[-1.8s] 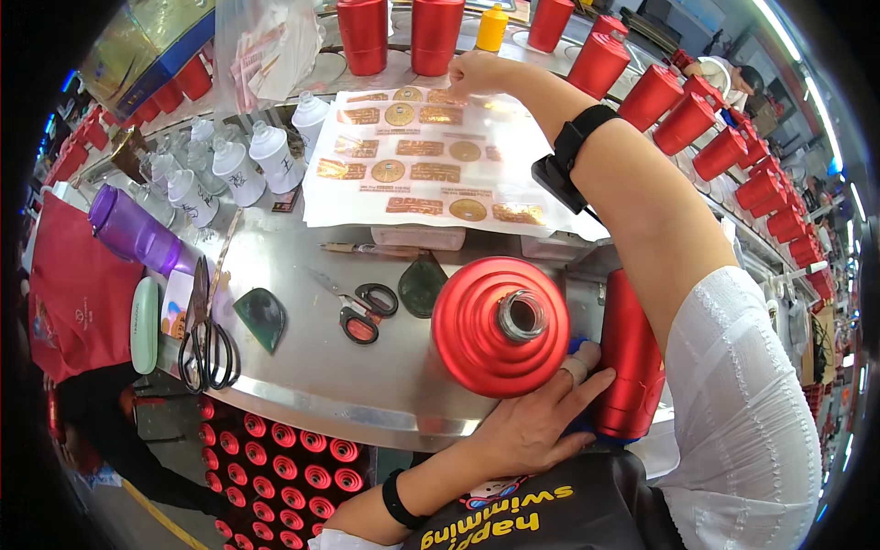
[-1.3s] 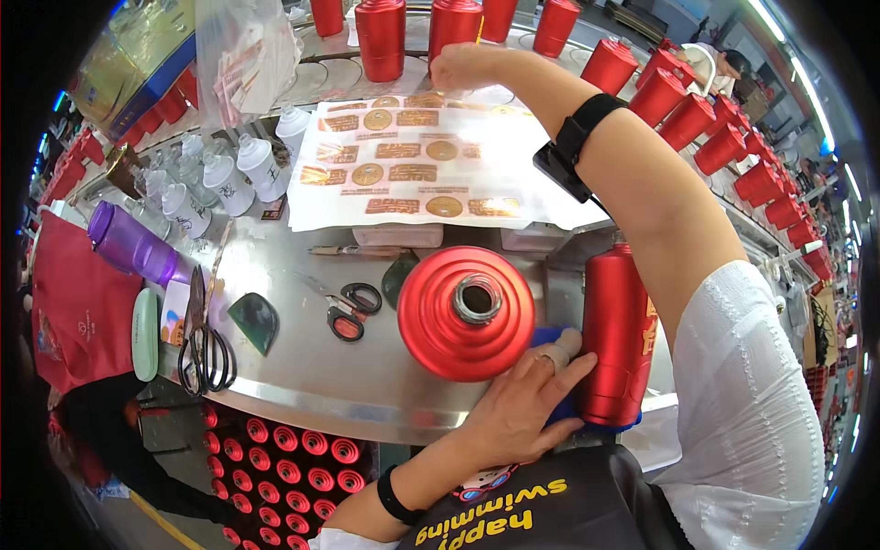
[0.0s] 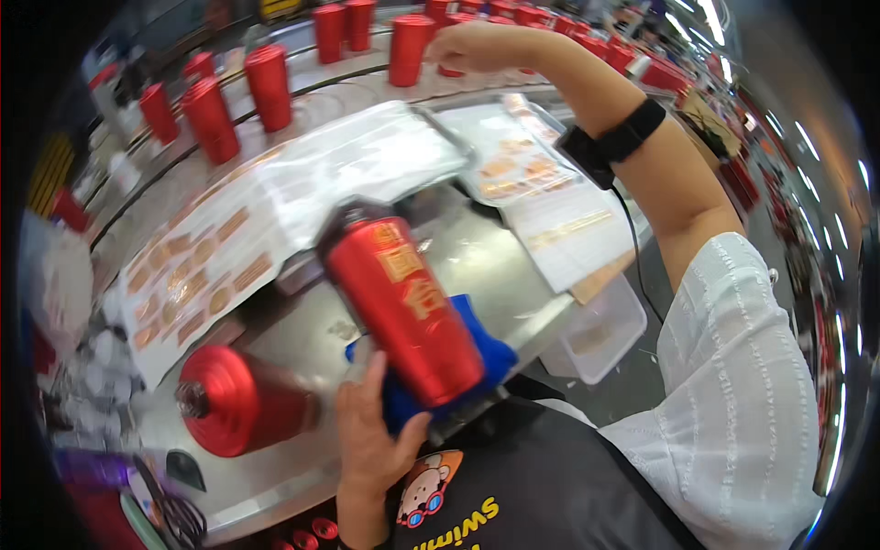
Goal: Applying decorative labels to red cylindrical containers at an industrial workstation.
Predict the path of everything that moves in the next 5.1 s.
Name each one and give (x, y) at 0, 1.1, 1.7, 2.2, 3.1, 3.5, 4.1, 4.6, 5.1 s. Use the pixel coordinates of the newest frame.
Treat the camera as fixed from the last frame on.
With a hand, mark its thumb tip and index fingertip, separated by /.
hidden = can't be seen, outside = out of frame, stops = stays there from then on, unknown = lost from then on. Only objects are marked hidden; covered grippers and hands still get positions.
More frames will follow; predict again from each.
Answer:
translucent white plastic scoop: hidden (602, 140) (612, 162) (609, 125) (254, 177) (229, 173) (221, 155) (434, 51) (588, 103)
left hand: (420, 417)/(377, 358) (423, 377)/(340, 348) (430, 342)/(365, 308) (443, 412)/(357, 384) (456, 408)/(402, 367) (458, 410)/(407, 370) (449, 411)/(405, 371) (420, 429)/(380, 386) (425, 437)/(364, 404)
right hand: (443, 69)/(433, 70) (616, 151)/(613, 142) (617, 168)/(614, 157) (630, 132)/(635, 124) (280, 153)/(275, 126) (257, 163)/(248, 139) (262, 151)/(241, 133) (465, 58)/(473, 43) (589, 104)/(601, 104)

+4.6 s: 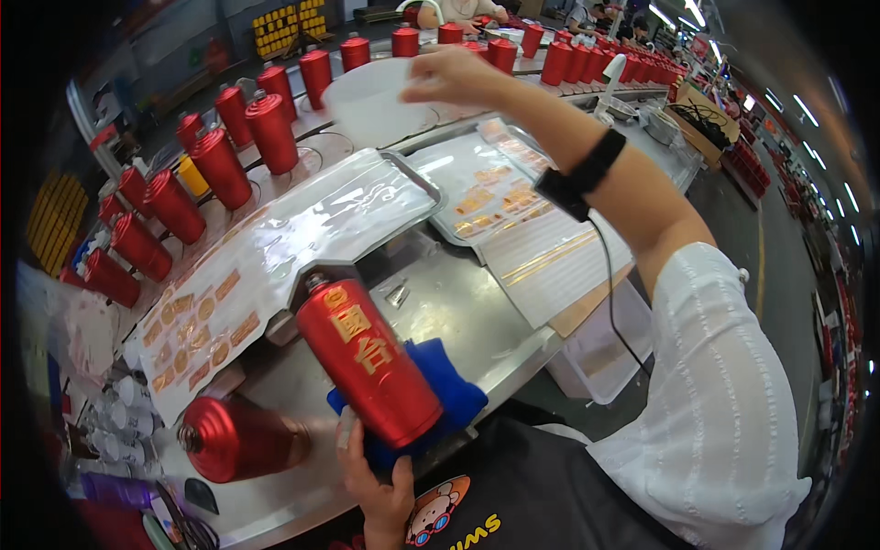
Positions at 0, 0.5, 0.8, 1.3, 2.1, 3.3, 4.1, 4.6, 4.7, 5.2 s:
translucent white plastic scoop: (375, 103) (560, 117) (551, 123) hidden hidden hidden hidden hidden hidden hidden
gold decal strip with round medallion: (206, 310) (206, 310) (206, 310) (206, 310) (206, 310) (206, 310) (261, 258) (254, 249) (245, 254) (287, 253)
left hand: (399, 460)/(357, 422) (399, 468)/(344, 439) (416, 469)/(359, 443) (431, 458)/(370, 422) (421, 480)/(391, 436) (417, 467)/(385, 427) (420, 472)/(395, 431) (413, 468)/(388, 428) (410, 469)/(387, 430) (424, 432)/(349, 386)
right hand: (403, 105)/(413, 86) (560, 117)/(573, 114) (561, 126)/(572, 122) (384, 142)/(347, 147) (254, 278)/(247, 277) (265, 253)/(246, 273) (243, 234)/(239, 226) (239, 223)/(238, 219) (234, 215)/(233, 212) (295, 151)/(321, 136)

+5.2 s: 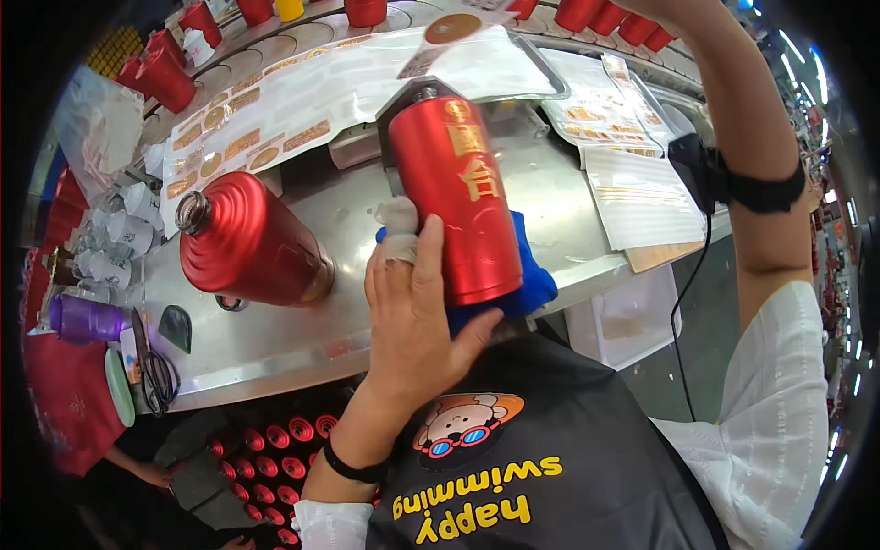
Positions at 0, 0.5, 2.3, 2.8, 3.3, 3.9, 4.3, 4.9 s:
gold decal strip with round medallion: (451, 27) (628, 134) (577, 230) (600, 234) (589, 210) (602, 271) (494, 313) (477, 256)
dark green squeegee: hidden (707, 113) hidden hidden hidden hidden (645, 222) (599, 244)
left hand: (481, 312)/(426, 224) (471, 294)/(396, 221) unknown
right hand: outside (667, 101)/(673, 111) (609, 190)/(623, 198) (627, 197)/(637, 203) (624, 163)/(638, 174) (649, 248)/(677, 226) (604, 239)/(615, 237) (566, 240)/(566, 248)

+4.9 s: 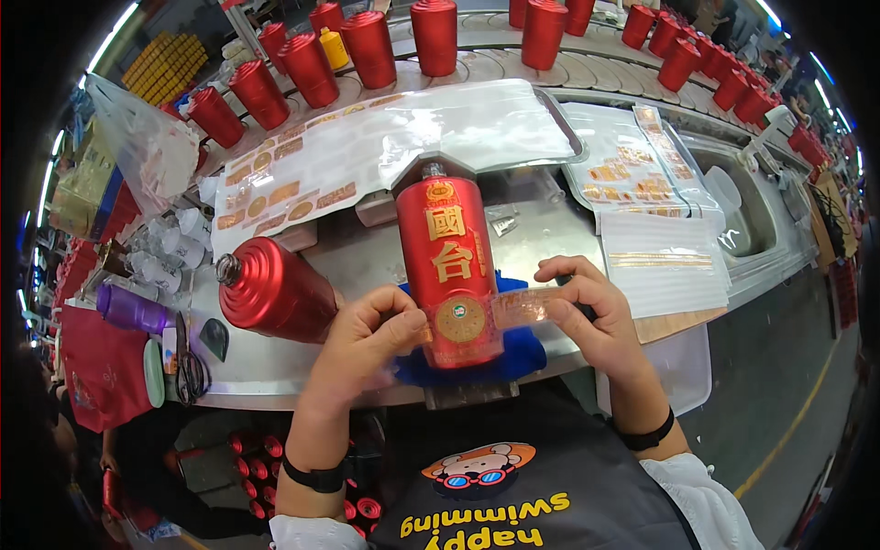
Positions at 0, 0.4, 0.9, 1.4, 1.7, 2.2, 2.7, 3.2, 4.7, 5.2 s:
dark green squeegee: (584, 312) (576, 309) (573, 308) (569, 312) (562, 305) (568, 303) (569, 306) (570, 297) hidden hidden
left hand: (419, 312)/(417, 321) (421, 313)/(414, 321) (418, 310)/(408, 318) (421, 310)/(410, 318) (418, 306)/(409, 315) (415, 314)/(408, 322) (417, 315)/(408, 321) (442, 328)/(398, 271) (460, 335)/(402, 266) (435, 334)/(401, 266)
right hand: (550, 307)/(553, 314) (543, 306)/(543, 309) (539, 306)/(540, 312) (536, 311)/(536, 319) (529, 306)/(533, 305) (535, 302)/(536, 303) (534, 306)/(538, 306) (543, 301)/(535, 284) (468, 318)/(494, 236) (479, 318)/(495, 237)

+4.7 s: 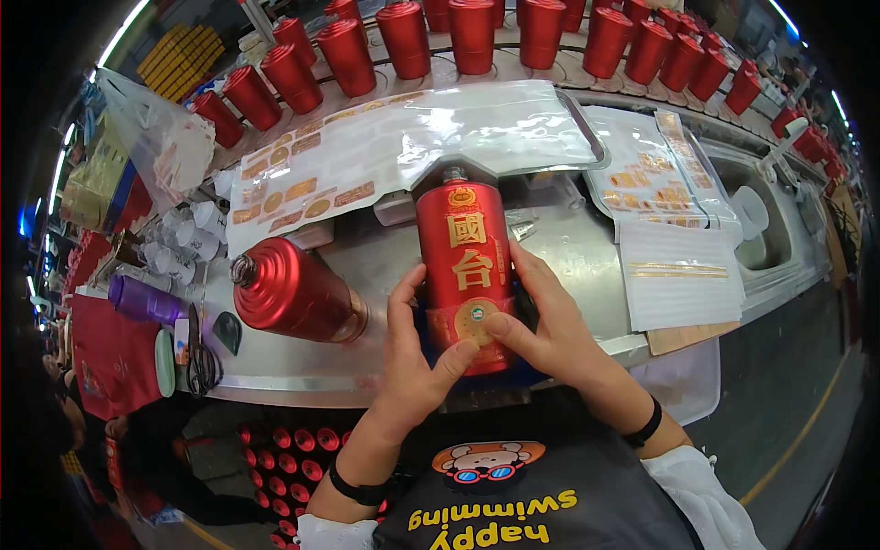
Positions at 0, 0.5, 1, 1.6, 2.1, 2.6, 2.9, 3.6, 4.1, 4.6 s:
gold decal strip with round medallion: (477, 320) (477, 321) (474, 318) (474, 319) (472, 319) (468, 318) (471, 320) (477, 318) (484, 314) (504, 317)
left hand: (475, 343)/(420, 270) (451, 342)/(419, 270) (453, 349)/(420, 267) (455, 349)/(420, 264) (450, 339)/(420, 265) (446, 338)/(416, 265) unknown
right hand: (485, 325)/(513, 243) (495, 326)/(515, 244) (496, 353)/(512, 244) (509, 352)/(512, 246) (520, 391)/(501, 351) (524, 384)/(509, 345) (525, 390)/(508, 351) (517, 350)/(507, 305) (494, 353)/(513, 248) (506, 369)/(516, 273)

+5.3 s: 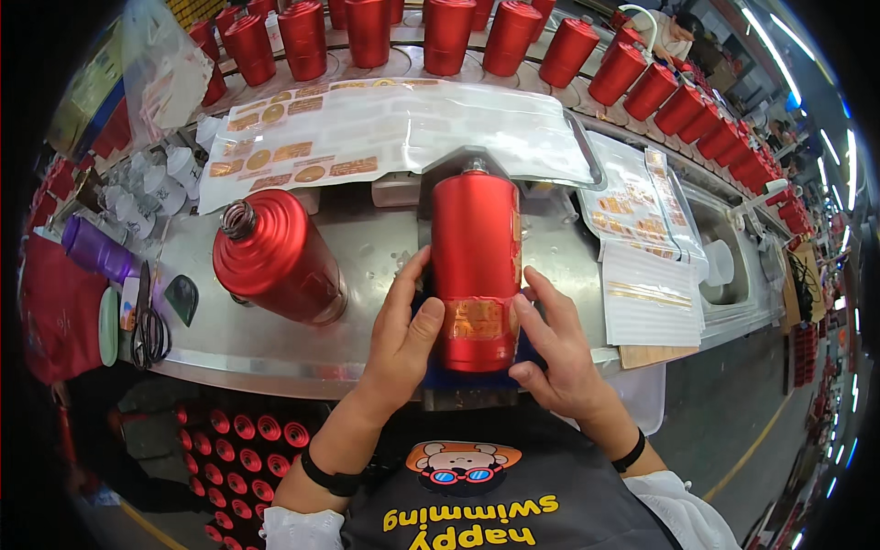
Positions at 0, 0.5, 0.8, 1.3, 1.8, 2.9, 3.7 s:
dark green squeegee: hidden hidden hidden hidden (566, 286) (581, 297) hidden
left hand: (442, 301)/(426, 251) (482, 311)/(426, 241) (483, 309)/(427, 237) (471, 372)/(417, 267) (469, 362)/(422, 272) (463, 322)/(452, 317) (430, 316)/(420, 320)
right hand: (501, 370)/(509, 301) (500, 366)/(514, 294) (498, 367)/(513, 292) (500, 374)/(519, 292) (569, 280)/(563, 248) (577, 284)/(572, 254) (481, 327)/(523, 249)

